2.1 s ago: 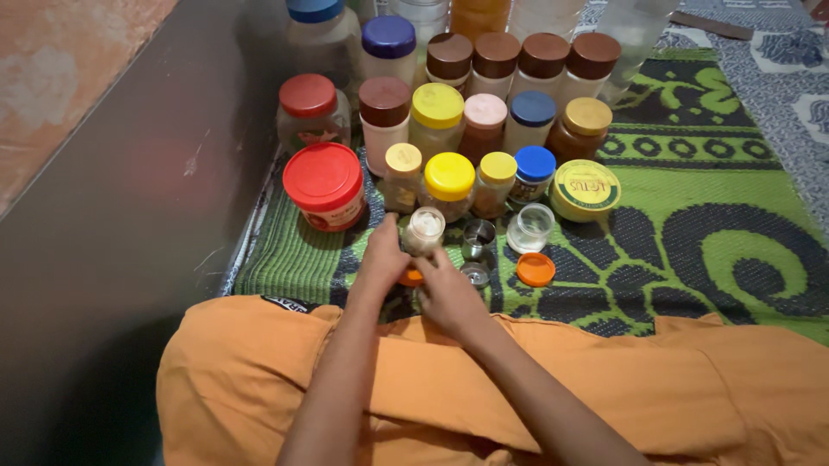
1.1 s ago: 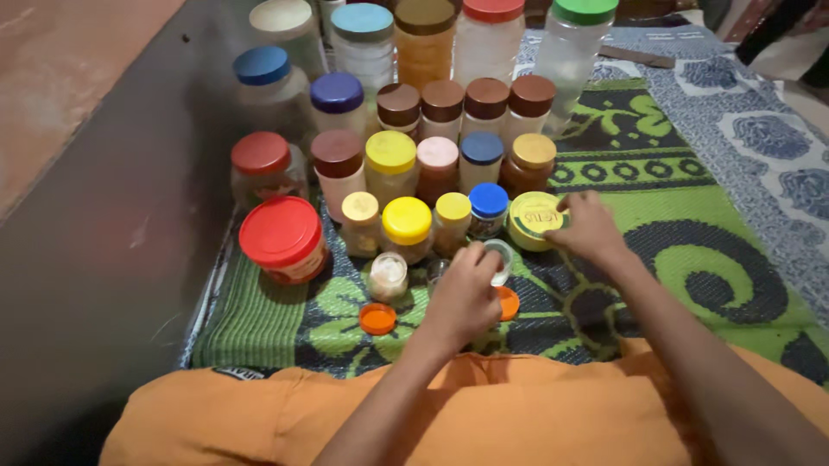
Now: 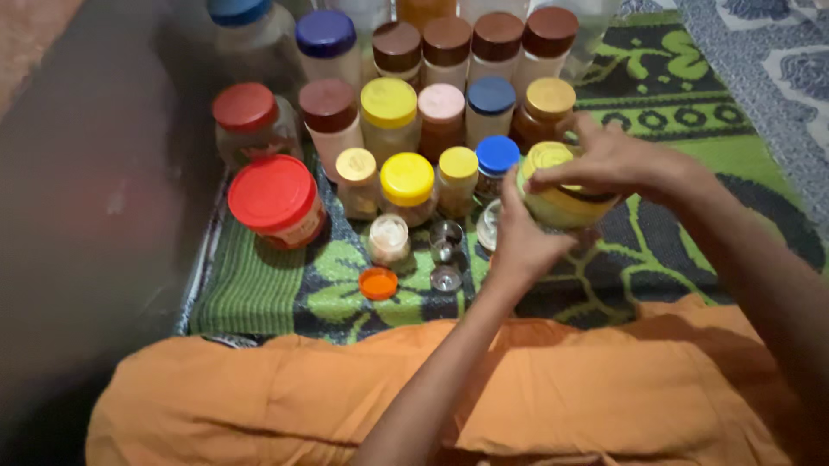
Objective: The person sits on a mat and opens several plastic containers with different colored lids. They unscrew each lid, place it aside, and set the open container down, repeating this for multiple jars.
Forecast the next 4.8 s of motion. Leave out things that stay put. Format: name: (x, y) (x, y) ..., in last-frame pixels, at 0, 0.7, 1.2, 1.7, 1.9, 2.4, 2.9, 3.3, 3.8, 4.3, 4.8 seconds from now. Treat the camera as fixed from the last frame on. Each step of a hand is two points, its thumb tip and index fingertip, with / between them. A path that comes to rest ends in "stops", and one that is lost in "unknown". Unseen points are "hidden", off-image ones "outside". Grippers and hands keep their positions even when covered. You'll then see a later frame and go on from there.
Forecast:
light green tub of brown powder: (560, 201) (551, 229) (559, 267) (552, 256) (526, 202) (502, 242) (508, 246) (509, 248) (496, 238) (515, 222) (549, 189)
wide flat yellow printed lid: (565, 175) (559, 210) (564, 240) (559, 231) (545, 174) (511, 230) (518, 228) (517, 229) (535, 189) (624, 190) (569, 248)
left hand: (592, 235)/(511, 162) (581, 265)/(545, 177) (532, 285)/(562, 216) (514, 261)/(544, 194) (457, 173)/(533, 156) (457, 187)/(512, 176) (457, 226)/(526, 199) (481, 232)/(527, 204) (448, 218)/(507, 206) (492, 211)/(506, 175) (525, 167)/(522, 153)
right hand: (536, 184)/(565, 117) (561, 262)/(526, 182) (596, 304)/(508, 218) (590, 293)/(508, 195) (517, 212)/(516, 132) (531, 291)/(453, 200) (538, 284)/(480, 193) (538, 283)/(478, 188) (550, 257)/(510, 135) (613, 204)/(640, 163) (600, 255)/(607, 252)

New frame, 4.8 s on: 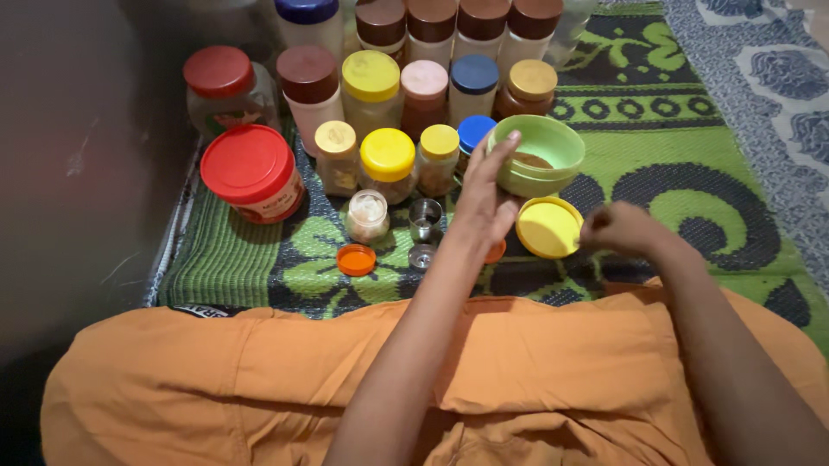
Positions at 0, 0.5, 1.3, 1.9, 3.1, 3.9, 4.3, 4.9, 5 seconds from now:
light green tub of brown powder: (535, 157) (561, 154) (545, 157) stops
small light blue labelled jar: (475, 156) (475, 156) (475, 156) (468, 153) (497, 115) (479, 194) (466, 210) (464, 245) (465, 246)
bright blue lid: (475, 132) (475, 132) (475, 132) (466, 127) (504, 91) (480, 170) (460, 184) (458, 245) (453, 258)
left hand: (511, 140)/(508, 128) (532, 145)/(533, 148) (437, 176)/(437, 159) (436, 173)/(433, 156) (502, 177)/(460, 132) (506, 221)/(479, 171) (493, 239)/(487, 193) (472, 284)/(485, 223) (469, 285)/(482, 229)
right hand: (578, 233)/(585, 231) (601, 152)/(584, 157) (574, 147)/(603, 120) (476, 163)/(497, 133) (495, 118)/(535, 61) (468, 172)/(497, 149) (456, 188)/(487, 160) (485, 248)/(463, 187) (493, 260)/(453, 196)

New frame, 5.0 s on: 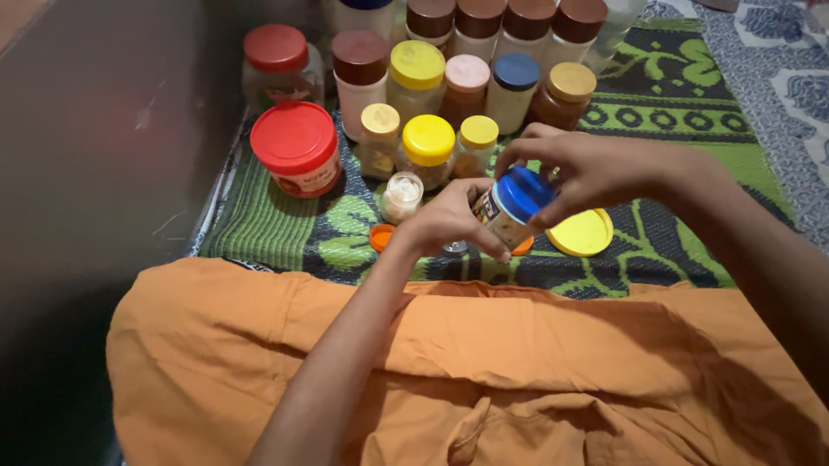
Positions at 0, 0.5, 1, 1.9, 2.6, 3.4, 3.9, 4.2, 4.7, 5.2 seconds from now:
small light blue labelled jar: (506, 217) (458, 203) (460, 203) (466, 147) (557, 111) (534, 134) (520, 140) stops
bright blue lid: (526, 194) (477, 178) (495, 179) (600, 182) (606, 162) (590, 162) (583, 127) (535, 105) (531, 110) (539, 102)
small clear spice jar: (473, 157) (473, 157) (473, 157) (473, 157) (473, 157) (473, 157) (473, 157) (473, 157) (480, 149) (494, 143)
small yellow lid: (479, 129) (479, 129) (479, 129) (479, 129) (479, 129) (479, 129) (479, 129) (479, 129) (489, 123) (499, 119)
left hand: (502, 260)/(517, 209) (469, 242)/(464, 172) (455, 250)/(472, 186) (472, 191)/(456, 124) (564, 133)/(542, 80) (520, 139)/(519, 120) (505, 119)/(509, 104) (479, 118)/(483, 101) (470, 130)/(473, 119) (499, 148)/(489, 108)
right hand: (532, 233)/(495, 172) (467, 206)/(483, 159) (530, 197)/(468, 157) (586, 217)/(599, 157) (574, 175)/(580, 179) (557, 186)/(585, 185) (562, 158)/(588, 114) (524, 133)/(544, 95) (515, 141)/(538, 97) (534, 124)/(558, 74)

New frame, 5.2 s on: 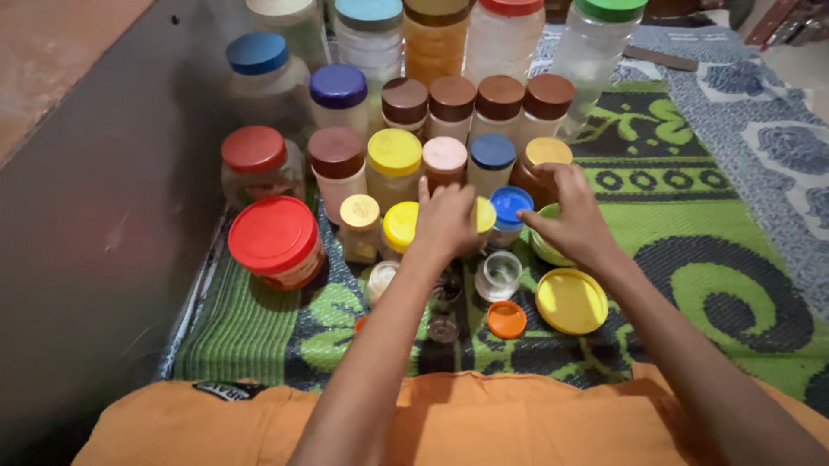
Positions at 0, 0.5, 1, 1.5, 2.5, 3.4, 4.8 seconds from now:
small clear spice jar: (479, 238) (503, 273) (488, 297) (457, 306) (460, 329) (422, 264) (472, 226)
small yellow lid: (483, 214) (507, 236) (507, 268) (478, 286) (536, 296) (590, 248) (510, 210)
left hand: (486, 237)/(472, 198) (505, 266)/(488, 194) (490, 340)/(464, 255) (471, 335)/(449, 275) (459, 376)/(477, 306) (447, 292)/(423, 234) (469, 230)/(462, 193)
right hand: (518, 216)/(537, 168) (509, 275)/(502, 214) (504, 290)/(488, 232) (466, 301)/(469, 251) (545, 309)/(516, 242) (581, 272)/(584, 212) (500, 233)/(524, 221)

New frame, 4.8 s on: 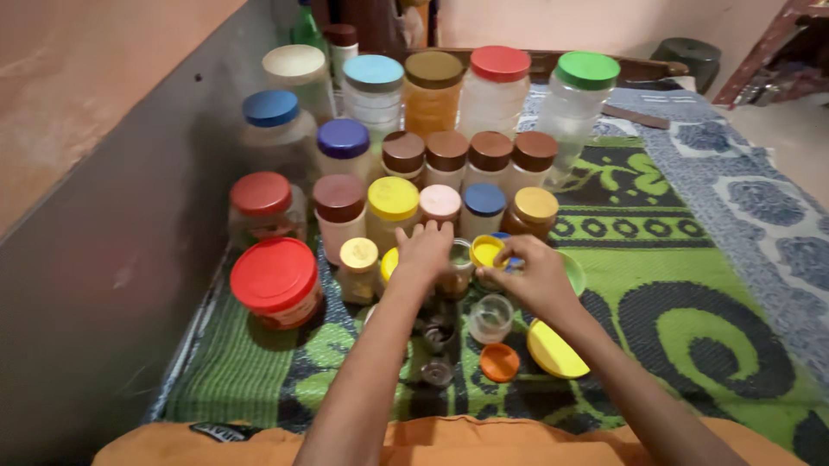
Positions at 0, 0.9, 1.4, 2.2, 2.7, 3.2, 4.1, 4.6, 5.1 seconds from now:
small yellow lid: (488, 252) (450, 246) stops
round clear jar of brown seeds: hidden (404, 295) (406, 265) (419, 300) (421, 309) (421, 313) (428, 312) (411, 303) (417, 310)
deep bright yellow lid: (391, 265) (394, 269) (405, 239) (393, 300) (396, 309) (401, 333) (390, 344) (362, 294) (373, 278)
left hand: (451, 271)/(445, 235) (403, 291)/(399, 250) (420, 256)/(405, 219) (434, 343)/(410, 256) (436, 345)/(409, 262) (436, 354)/(415, 275) (446, 356)/(427, 257) (436, 338)/(398, 250) (438, 342)/(408, 264)
right hand: (480, 273)/(502, 262) (461, 264)/(483, 221) (463, 265)/(482, 214) (421, 343)/(435, 251) (430, 353)/(437, 262) (414, 320)/(442, 255) (440, 331)/(434, 235) (426, 318)/(435, 229) (425, 330)/(434, 231)

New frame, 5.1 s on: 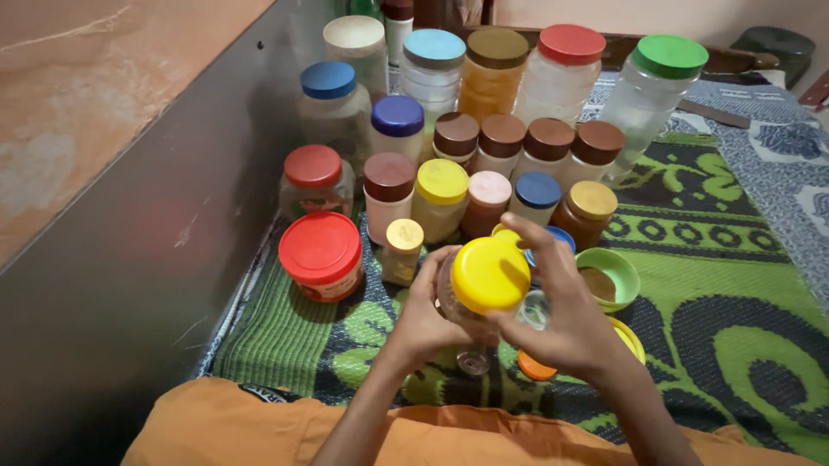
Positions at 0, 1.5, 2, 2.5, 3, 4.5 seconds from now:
round clear jar of brown seeds: (471, 300) (477, 282) (487, 301) (488, 327) (471, 275) (468, 273)
deep bright yellow lid: (491, 274) (502, 257) (506, 269) (507, 289) (504, 261) (545, 254)
left hand: (492, 336)/(465, 252) (500, 316)/(464, 233) (480, 348)/(496, 253) (438, 359)/(501, 285) (493, 326)/(466, 234) (482, 326)/(446, 240)
right hand: (484, 323)/(503, 222) (473, 291)/(529, 218) (504, 318)/(541, 228) (530, 336)/(537, 227) (473, 297)/(519, 230) (523, 301)/(556, 218)

